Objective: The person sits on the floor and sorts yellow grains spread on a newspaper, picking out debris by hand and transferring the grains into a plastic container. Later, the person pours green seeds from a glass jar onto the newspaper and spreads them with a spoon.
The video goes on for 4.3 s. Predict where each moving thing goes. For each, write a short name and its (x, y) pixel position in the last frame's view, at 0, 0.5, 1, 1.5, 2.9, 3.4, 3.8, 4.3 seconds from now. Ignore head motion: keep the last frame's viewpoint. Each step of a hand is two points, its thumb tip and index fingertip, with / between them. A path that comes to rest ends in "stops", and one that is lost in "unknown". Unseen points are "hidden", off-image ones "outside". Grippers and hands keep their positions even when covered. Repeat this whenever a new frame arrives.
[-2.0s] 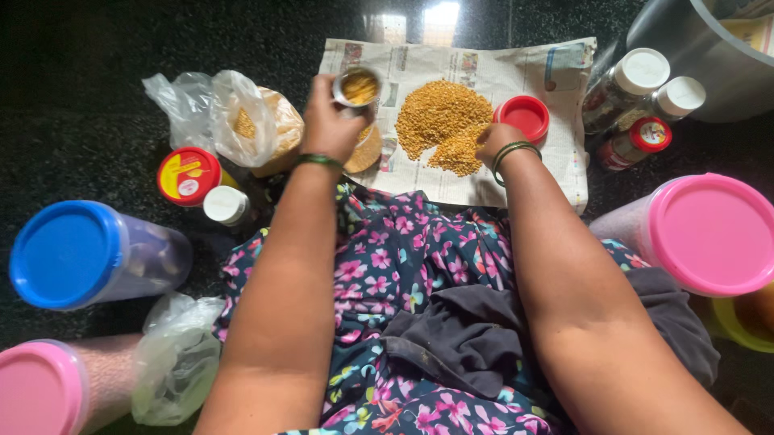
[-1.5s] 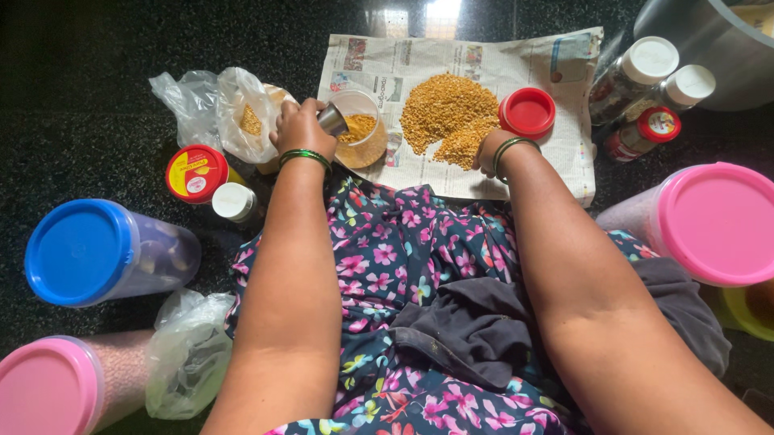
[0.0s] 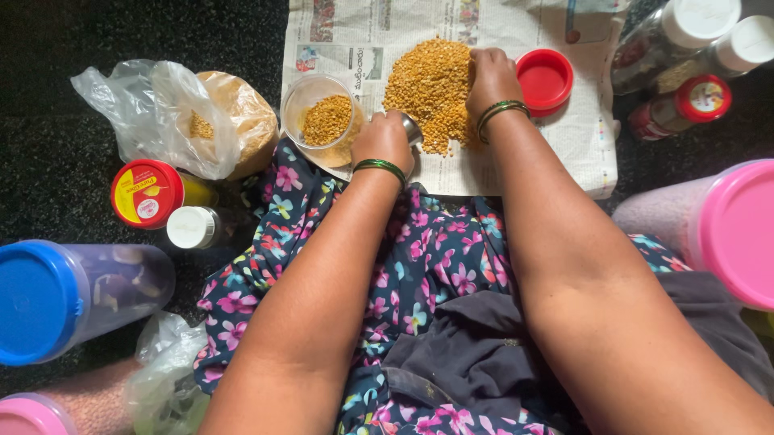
small steel cup: (409, 129) (413, 123) (414, 122) (417, 120) (291, 126) (294, 122) (382, 124) (415, 155)
pile of yellow grains: (432, 89) (431, 89) (430, 91) (431, 77) (428, 93) (421, 103) (426, 101) (424, 96)
left hand: (403, 146)/(397, 125) (410, 139)/(400, 120) (409, 140)/(401, 115) (413, 139)/(408, 104) (288, 146)/(280, 101) (279, 128)/(285, 96) (387, 153)/(369, 105) (411, 160)/(402, 135)
right hand: (477, 72)/(473, 51) (451, 115)/(429, 101) (467, 123)/(463, 99) (437, 117)/(424, 113) (452, 129)/(435, 115) (455, 101)/(442, 96) (456, 97)/(446, 87) (462, 100)/(439, 67)

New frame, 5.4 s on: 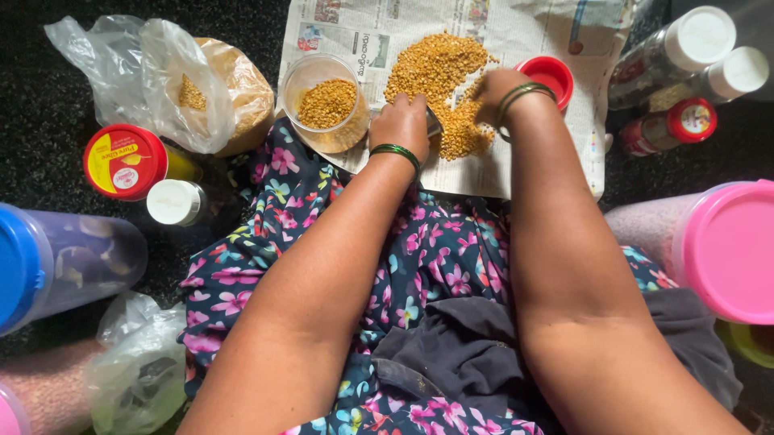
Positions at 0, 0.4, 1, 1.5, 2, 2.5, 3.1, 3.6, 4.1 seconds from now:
small steel cup: (429, 121) (430, 121) (427, 105) (394, 62) (282, 78) (294, 75) (379, 76) hidden hidden
pile of yellow grains: (441, 87) (441, 84) (440, 68) (452, 93) (426, 76) (401, 80) (421, 70) (420, 78) (418, 77)
left hand: (417, 133)/(418, 106) (416, 127)/(421, 104) (425, 122)/(421, 83) (406, 87)/(374, 33) (287, 105)/(260, 50) (285, 90)/(276, 63) (379, 87)/(367, 47) (392, 148)/(392, 111) (401, 144)/(392, 110)
right hand: (482, 118)/(473, 105) (471, 134)/(469, 113) (438, 102)/(429, 95) (476, 132)/(461, 125) (451, 119)/(430, 112) (400, 101)/(389, 94) (381, 114)/(379, 105) (466, 58)/(462, 35) (460, 76)/(446, 73)

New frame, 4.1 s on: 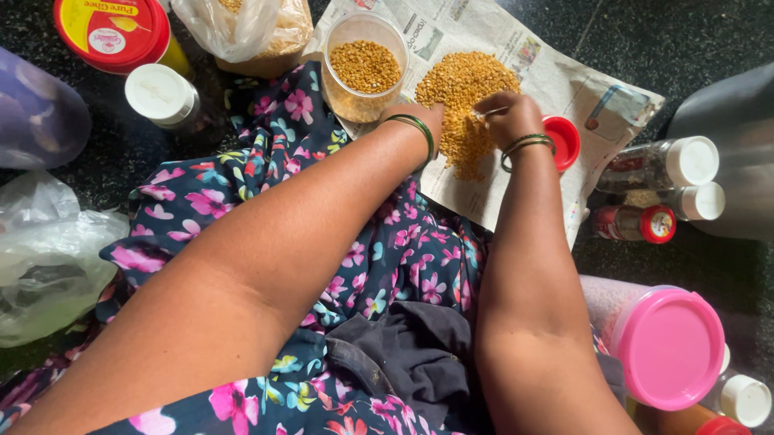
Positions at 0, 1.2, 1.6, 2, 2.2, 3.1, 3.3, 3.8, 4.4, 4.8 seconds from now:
small steel cup: hidden (452, 120) (458, 110) (474, 82) (430, 28) (382, 41) (413, 32) hidden hidden hidden
pile of yellow grains: (466, 100) (472, 92) (475, 125) (475, 125) (475, 125) (464, 107) (466, 104) (457, 96) (477, 85) (475, 104)
left hand: (426, 152)/(429, 116) (438, 123)/(446, 98) (445, 123)/(451, 86) (472, 114)/(463, 57) (420, 73)/(415, 1) (366, 52)/(360, 9) (403, 53)/(400, 1) (434, 161)/(435, 119) (435, 142)/(430, 105) (439, 141)/(441, 111)
right hand: (492, 118)/(481, 109) (463, 128)/(459, 121) (490, 110)/(483, 97) (508, 142)/(503, 125) (495, 182)/(478, 174) (433, 162)/(418, 153) (452, 135)/(445, 121) (477, 107)/(480, 86) (448, 106)/(447, 104) (491, 159)/(497, 126)

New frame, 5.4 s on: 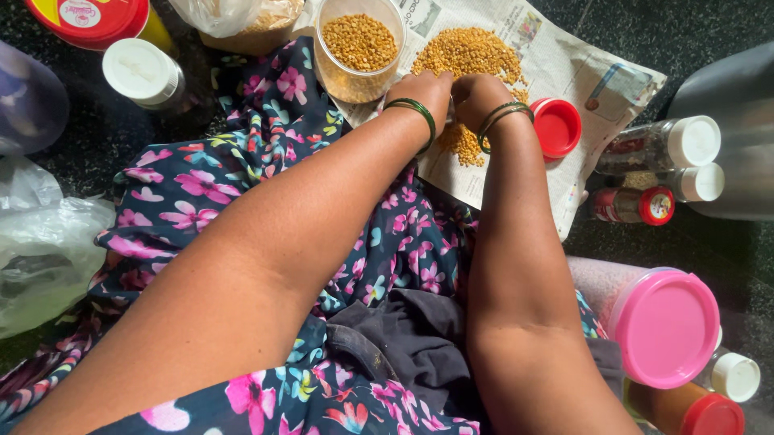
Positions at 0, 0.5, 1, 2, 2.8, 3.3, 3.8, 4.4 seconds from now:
small steel cup: (449, 109) (451, 113) (453, 102) (459, 80) (367, 26) (388, 23) (458, 116) hidden
red plastic lid: (555, 128) (555, 128) (555, 128) (555, 128) (541, 137) (561, 162) (555, 164) (555, 164)
pile of yellow grains: (469, 69) (469, 82) (468, 69) (475, 115) (475, 115) (475, 115) (504, 76) (509, 86)
left hand: (439, 104)/(442, 83) (441, 107)/(442, 91) (441, 106)/(442, 90) (443, 99)/(455, 55) (354, 38)/(358, 2) (376, 47)/(381, 0) (457, 131)/(457, 101) (413, 144)/(407, 120)
right hand: (461, 109)/(453, 97) (483, 161)/(494, 153) (461, 130)/(464, 103) (521, 108)/(528, 92) (521, 145)/(527, 133) (523, 133)/(527, 121) (480, 102)/(524, 89) (476, 60)/(478, 48)

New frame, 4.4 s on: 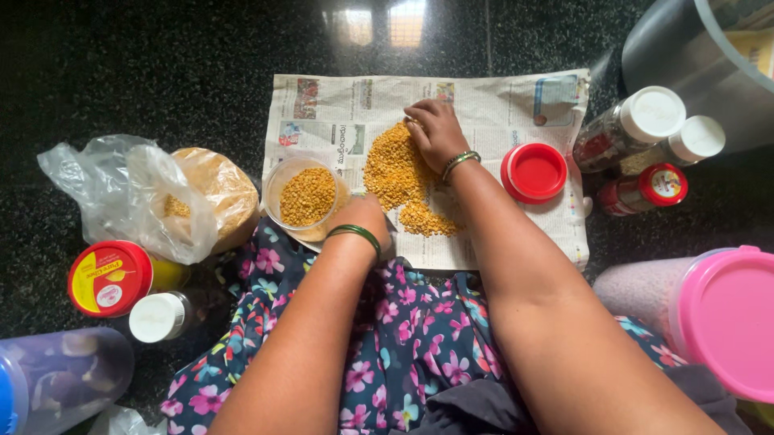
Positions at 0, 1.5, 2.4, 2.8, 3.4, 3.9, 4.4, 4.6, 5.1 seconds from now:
small steel cup: hidden (377, 210) hidden hidden (391, 187) (383, 177) (306, 153) (271, 171) (283, 175)
pile of yellow grains: (399, 172) (409, 183) (409, 183) (409, 180) (398, 169) (407, 193) (401, 180) (401, 180) (390, 185)
left hand: (381, 232)/(371, 212) (368, 212)/(361, 197) (370, 194)/(365, 178) (373, 194)/(367, 182) (376, 192)/(378, 177) (381, 192)/(372, 163) (325, 177)/(289, 138) (287, 192)/(251, 154) (280, 193)/(269, 159)
right hand: (409, 124)/(407, 112) (442, 127)/(433, 115) (477, 192)/(470, 157) (451, 196)/(452, 165) (408, 189)/(402, 172) (399, 176)/(385, 171) (416, 228)/(401, 226) (411, 239)/(396, 238) (425, 174)/(414, 166)

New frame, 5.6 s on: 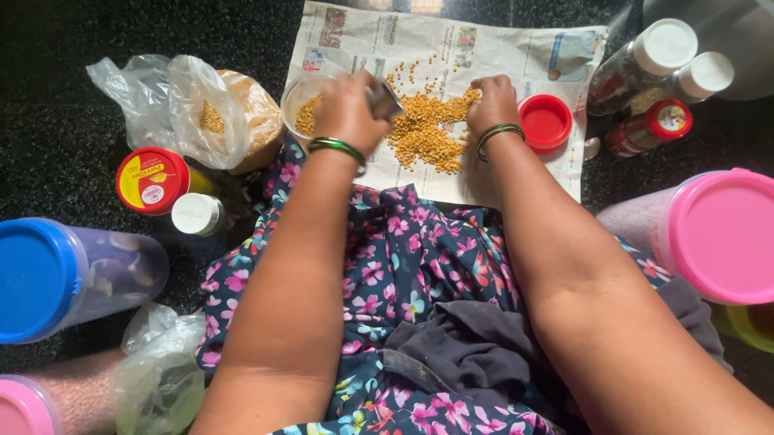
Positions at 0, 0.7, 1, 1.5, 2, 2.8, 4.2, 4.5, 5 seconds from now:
small steel cup: (383, 100) (398, 122) (403, 131) (411, 144) (411, 128) (382, 83) (411, 132) (472, 202) (502, 181)
red plastic lid: (542, 122) (542, 122) (542, 122) (542, 122) (542, 122) (542, 122) (542, 122) (581, 124) hidden
left hand: (385, 128)/(373, 93) (389, 149)/(384, 139) (390, 148)/(388, 140) (404, 143)/(396, 134) (399, 135)/(398, 120) (390, 108)/(369, 62) (413, 168)/(395, 122) (470, 234)/(464, 187) (507, 202)/(490, 170)
right hand: (479, 104)/(474, 85) (402, 125)/(392, 108) (430, 127)/(427, 100) (454, 127)/(445, 102) (420, 126)/(410, 114) (428, 157)/(421, 153) (470, 135)/(465, 129) (528, 122)/(545, 95) (525, 116)/(527, 105)

